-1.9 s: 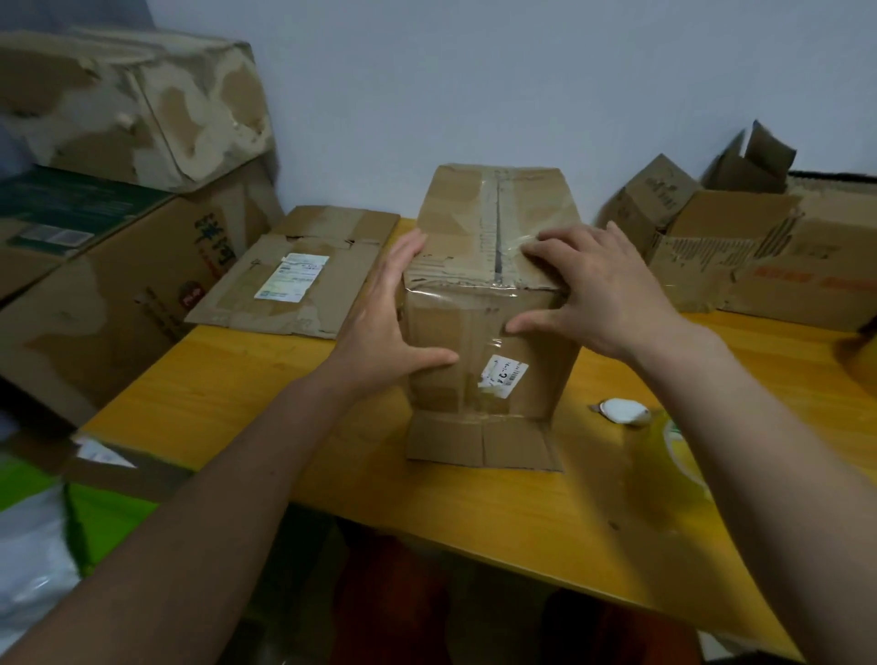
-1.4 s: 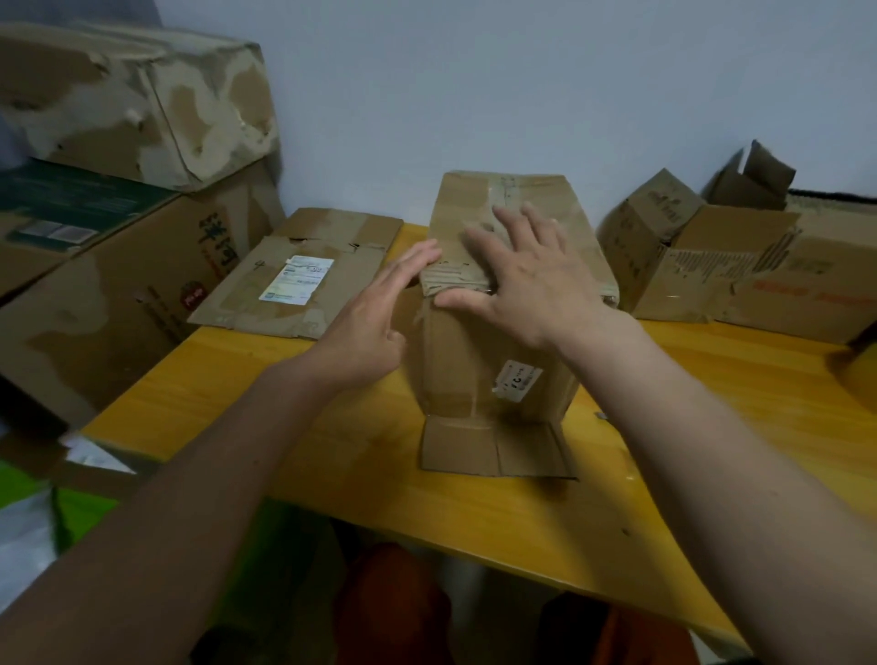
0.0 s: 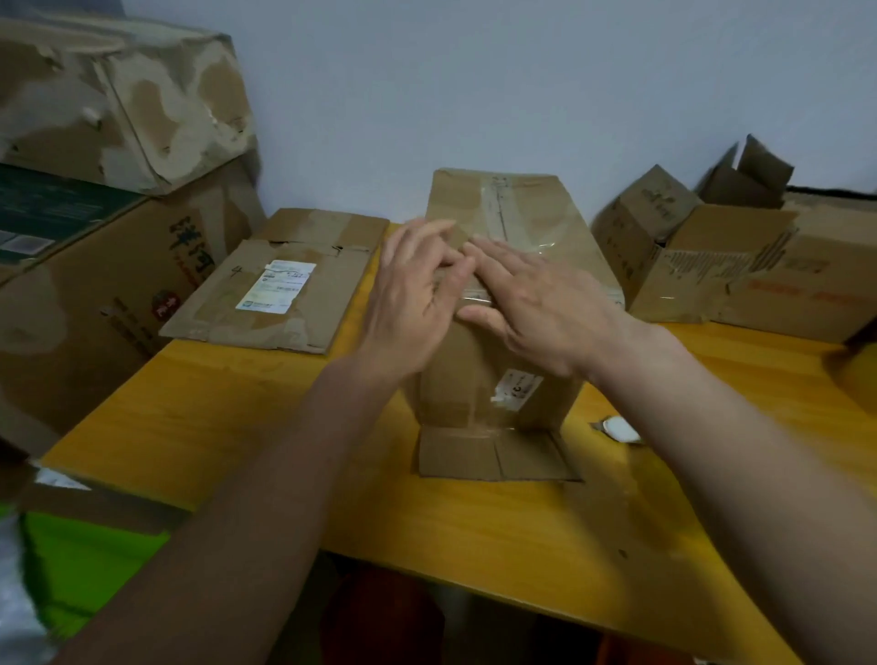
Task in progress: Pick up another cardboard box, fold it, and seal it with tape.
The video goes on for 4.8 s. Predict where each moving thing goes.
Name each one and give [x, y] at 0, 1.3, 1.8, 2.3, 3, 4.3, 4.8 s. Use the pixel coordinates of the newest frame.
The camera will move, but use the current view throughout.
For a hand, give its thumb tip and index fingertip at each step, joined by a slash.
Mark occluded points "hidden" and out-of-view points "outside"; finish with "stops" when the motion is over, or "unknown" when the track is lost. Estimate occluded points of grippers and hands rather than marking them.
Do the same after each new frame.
large cardboard box with white barcode label: [504, 318] [467, 303] [404, 290] [371, 290] [450, 233] [513, 291] [479, 251]
left hand: [469, 257]/[465, 266] [494, 275]/[416, 216] [474, 322]/[447, 239] [500, 383]/[464, 347] [374, 280]/[342, 197] [402, 214]/[396, 251] [507, 238]/[485, 238]
right hand: [457, 304]/[463, 239] [568, 363]/[557, 393] [506, 359]/[494, 332] [499, 349]/[465, 360] [559, 260]/[544, 245] [672, 202]/[661, 240] [592, 301]/[613, 241]

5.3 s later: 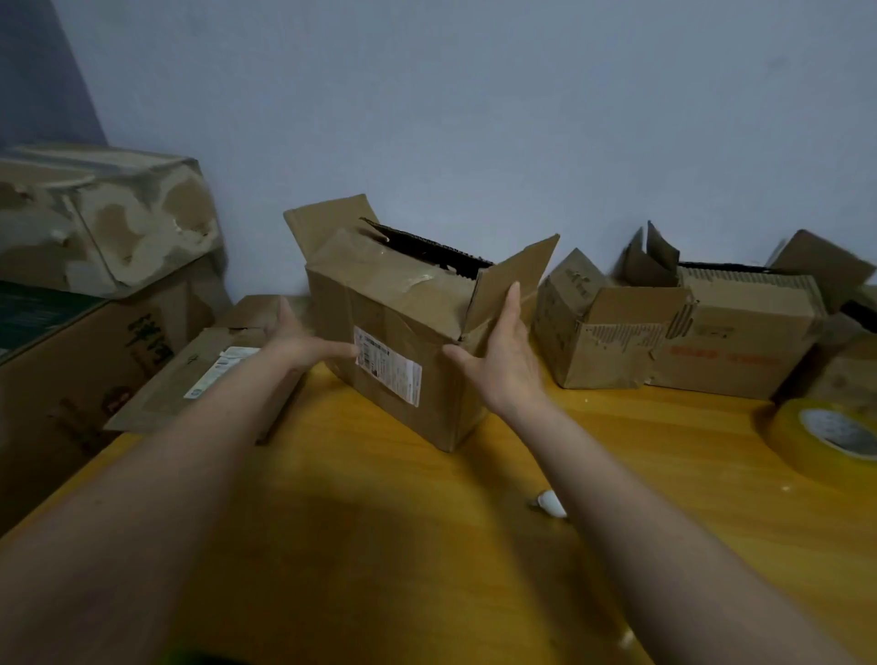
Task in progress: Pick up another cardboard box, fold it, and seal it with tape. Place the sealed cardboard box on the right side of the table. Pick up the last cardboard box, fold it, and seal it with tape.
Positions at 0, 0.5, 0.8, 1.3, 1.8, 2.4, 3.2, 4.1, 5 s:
large cardboard box with white barcode label: [411, 333] [420, 272] [446, 264] [433, 271] [450, 339] stops
small cardboard box with shipping label: [206, 370] [206, 370] [206, 370] [206, 370] [232, 366] [253, 447] [272, 488] [417, 389] [409, 427]
left hand: [357, 352]/[281, 298] [380, 301]/[322, 270] [406, 291]/[358, 255] [376, 343]/[339, 309] [261, 429]/[238, 416] [310, 488]/[291, 507] [284, 533]/[308, 511] [265, 357]/[288, 358] [287, 379]/[281, 375]
right hand: [442, 346]/[519, 280] [512, 300]/[537, 245] [555, 280]/[551, 253] [514, 315]/[533, 287] [316, 459]/[330, 422] [335, 405]/[325, 441] [407, 456]/[404, 473] [513, 345]/[521, 349] [508, 402]/[516, 403]

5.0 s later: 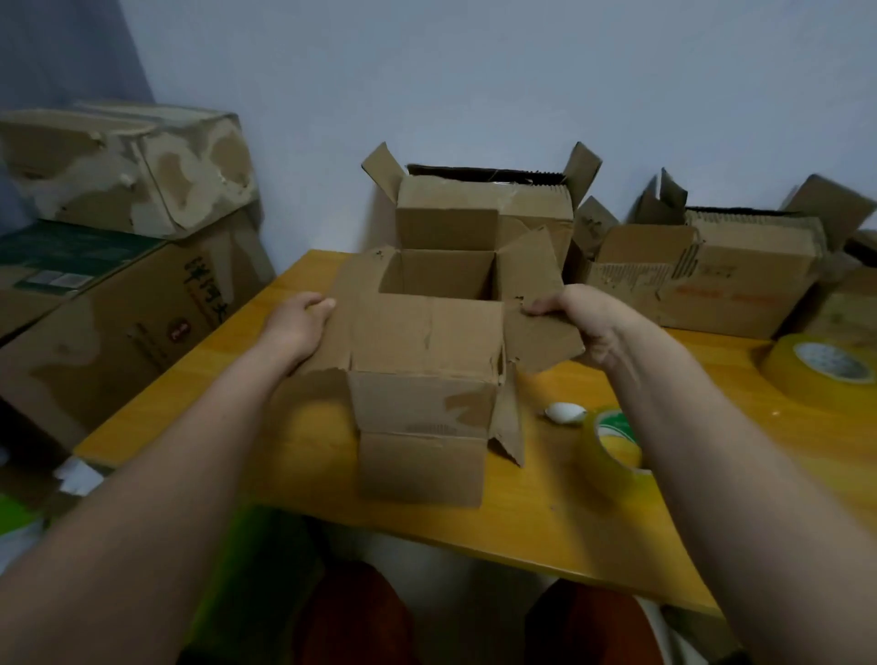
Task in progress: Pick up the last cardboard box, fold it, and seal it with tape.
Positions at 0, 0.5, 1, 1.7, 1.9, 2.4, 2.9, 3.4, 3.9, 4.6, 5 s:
small cardboard box with shipping label: [432, 350] [447, 358] [439, 392] [454, 386] [457, 386] [452, 384] [450, 379] [453, 379] [462, 378] [419, 397] [409, 382]
left hand: [330, 296]/[323, 297] [353, 309]/[325, 289] [352, 345]/[335, 322] [416, 380]/[394, 333] [423, 379]/[395, 326] [449, 416]/[417, 339] [446, 408]/[417, 340] [423, 349]/[338, 270] [470, 429]/[448, 344] [415, 498]/[447, 376] [513, 411]/[459, 343]
right hand: [520, 312]/[526, 314] [526, 325]/[531, 322] [525, 356]/[533, 352] [537, 375]/[550, 376] [546, 360]/[580, 322] [477, 361]/[512, 300] [462, 331]/[482, 285] [452, 349]/[477, 312] [522, 313]/[562, 301] [454, 397]/[430, 361] [479, 347]/[487, 329]

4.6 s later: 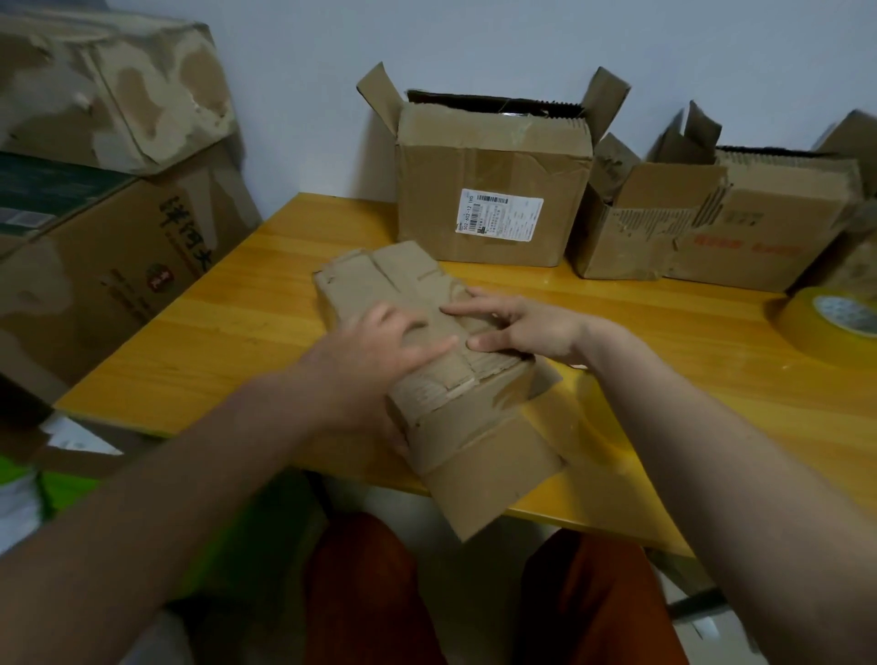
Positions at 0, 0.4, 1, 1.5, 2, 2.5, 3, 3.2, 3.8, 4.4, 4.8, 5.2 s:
small cardboard box with shipping label: [428, 350] [414, 334] [464, 336] [485, 336] [481, 337] [478, 338] [478, 338] [478, 338] [478, 338] [484, 334] stops
yellowish tape roll with green core: [606, 414] [606, 414] [606, 414] [606, 414] [720, 404] [594, 292] [531, 243] [521, 246] [455, 252] [433, 256] [440, 261] [502, 261]
left hand: [426, 454]/[458, 327] [527, 364]/[467, 292] [441, 299]/[394, 284] [538, 341]/[518, 295] [541, 336]/[537, 297] [535, 293]/[527, 296] [470, 268]/[472, 273] [451, 269]/[452, 277] [345, 269]/[357, 296] [367, 282]/[347, 264] [395, 314]/[396, 272] [390, 314]/[402, 277]
right hand: [464, 350]/[438, 311] [490, 297]/[498, 278] [547, 287]/[547, 274] [604, 308]/[598, 291] [674, 423]/[677, 405] [564, 319]/[558, 272] [538, 268]/[557, 226] [549, 270]/[558, 215] [497, 251]/[490, 202] [480, 259]/[473, 201] [475, 261]/[481, 221] [538, 261]/[546, 221]

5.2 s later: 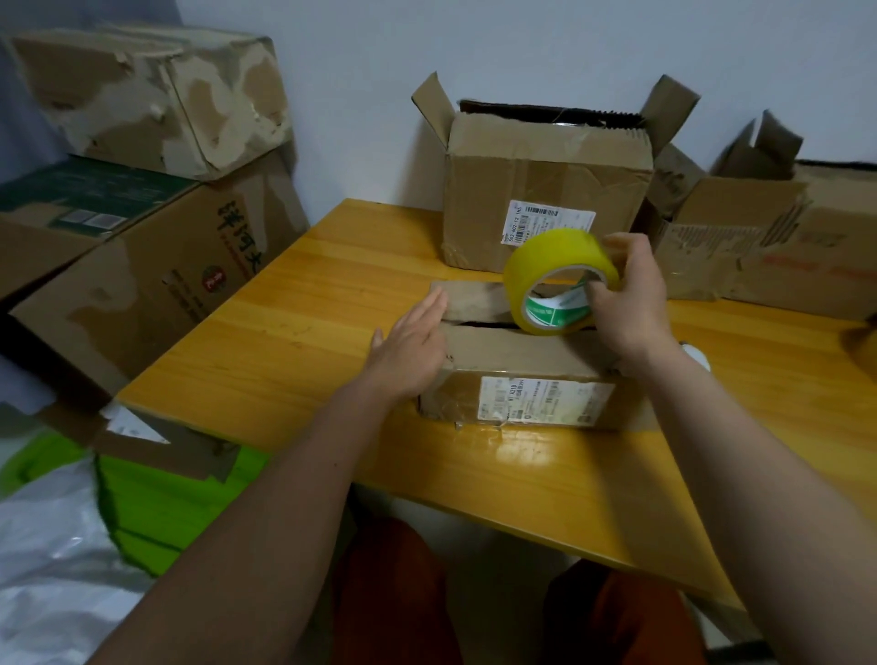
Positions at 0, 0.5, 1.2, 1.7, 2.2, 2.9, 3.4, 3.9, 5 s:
small cardboard box with shipping label: [534, 359] [535, 359] [550, 356] [554, 351] [552, 348] [538, 339] [469, 322] [432, 304] [423, 303]
yellowish tape roll with green core: [559, 281] [550, 282] [621, 282] [684, 278] [710, 334] [687, 348] [626, 397] [505, 393] [501, 384]
small white oval cutter: [696, 357] [696, 357] [696, 357] [696, 357] hidden hidden hidden hidden [519, 319]
left hand: [433, 327]/[446, 289] [531, 372]/[456, 290] [556, 390]/[483, 287] [566, 386]/[484, 284] [566, 386]/[482, 285] [542, 355]/[532, 298] [532, 370]/[572, 306] [464, 362]/[515, 310] [504, 352]/[465, 351]
right hand: [591, 279]/[602, 237] [580, 280]/[589, 252] [648, 289]/[652, 266] [731, 286]/[725, 221] [749, 342]/[738, 278] [697, 362]/[694, 286] [620, 395]/[606, 350] [657, 369]/[669, 348] [513, 319]/[500, 314]

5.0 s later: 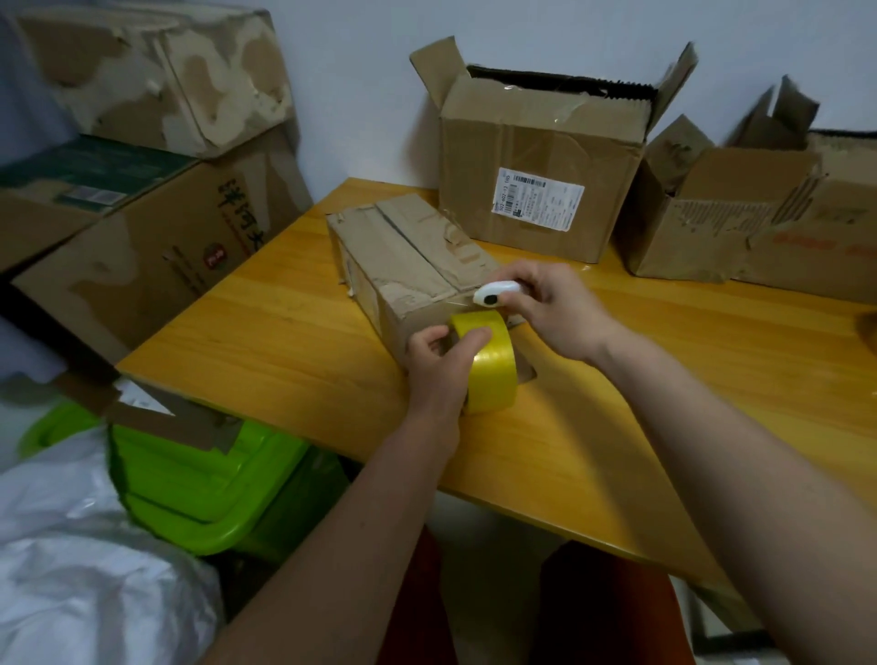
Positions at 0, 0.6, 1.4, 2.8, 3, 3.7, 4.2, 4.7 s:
yellowish tape roll with green core: [482, 361] [494, 362] [494, 365] [576, 390] [594, 395] [608, 403] [599, 405] [722, 420]
small white oval cutter: [497, 293] [480, 304] hidden hidden hidden hidden hidden [571, 350]
left hand: [486, 328]/[450, 328] [495, 336]/[466, 328] [492, 335]/[469, 321] [583, 368]/[556, 333] [597, 375]/[575, 337] [584, 354]/[588, 335] [595, 337]/[593, 338] [507, 315]/[485, 260]
right hand: [495, 294]/[482, 289] [491, 298]/[470, 292] [481, 306]/[487, 315] [573, 332]/[575, 336] [592, 349]/[600, 354] [596, 323]/[621, 342] [585, 389]/[652, 314] [667, 403]/[678, 367]

